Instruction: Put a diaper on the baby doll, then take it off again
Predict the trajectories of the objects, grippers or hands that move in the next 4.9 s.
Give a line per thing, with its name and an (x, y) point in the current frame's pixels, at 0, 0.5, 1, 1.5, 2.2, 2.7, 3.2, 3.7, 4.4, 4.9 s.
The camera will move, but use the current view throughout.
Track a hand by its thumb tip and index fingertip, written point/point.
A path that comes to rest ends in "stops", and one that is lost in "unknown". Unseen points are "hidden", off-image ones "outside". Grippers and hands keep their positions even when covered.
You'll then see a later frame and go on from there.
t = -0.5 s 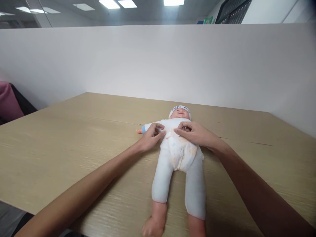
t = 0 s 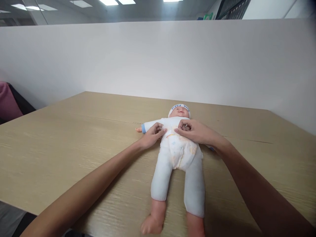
baby doll in white outfit: (180, 142) (180, 142) (180, 142) (180, 142) (180, 142) (180, 142) (180, 142) (180, 142) (206, 159) outside
white diaper with orange print: (181, 149) (183, 150) (182, 147) (181, 147) (180, 151) (180, 151) (182, 151) (183, 150) (216, 177) outside
left hand: (169, 129)/(164, 130) (179, 177)/(176, 176) (181, 164)/(165, 167) (177, 162)/(166, 163) (176, 164)/(163, 153) (179, 162)/(177, 157) (175, 154)/(171, 160) (160, 147)/(155, 137) (172, 153)/(159, 143) unknown
right hand: (174, 131)/(183, 133) (196, 178)/(189, 180) (185, 171)/(189, 174) (184, 172)/(186, 166) (190, 167)/(194, 166) (188, 165)/(188, 167) (191, 164)/(193, 165) (219, 168)/(219, 155) (215, 146)/(209, 136) outside

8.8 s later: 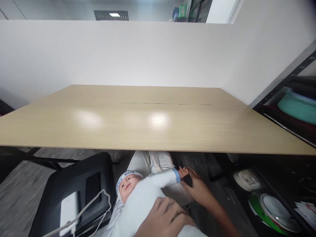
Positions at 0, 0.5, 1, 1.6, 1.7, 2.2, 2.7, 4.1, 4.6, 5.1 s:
baby doll in white outfit: (156, 214) (159, 214) (172, 213) (160, 126) (159, 122) (156, 109) (157, 105) stops
right hand: (180, 178)/(182, 168) (166, 190)/(164, 180) (210, 182)/(200, 166) (176, 116)/(178, 115) (175, 113)/(177, 112) (170, 104)/(171, 103) (157, 150)/(151, 137) (94, 209)/(105, 192) (97, 194)/(103, 192) (144, 190)/(142, 196)

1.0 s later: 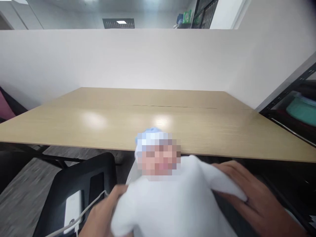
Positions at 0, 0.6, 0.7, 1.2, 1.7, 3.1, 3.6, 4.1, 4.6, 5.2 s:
baby doll in white outfit: (175, 214) (164, 128) (163, 124) (160, 111) (161, 107) stops
right hand: (214, 185)/(204, 168) (180, 118)/(182, 117) (178, 115)/(180, 114) (173, 107)/(175, 105) (161, 151)/(155, 138) (98, 209)/(108, 192) (101, 194)/(106, 191) (148, 191)/(145, 197) (177, 190)/(175, 197) (173, 190)/(170, 197)

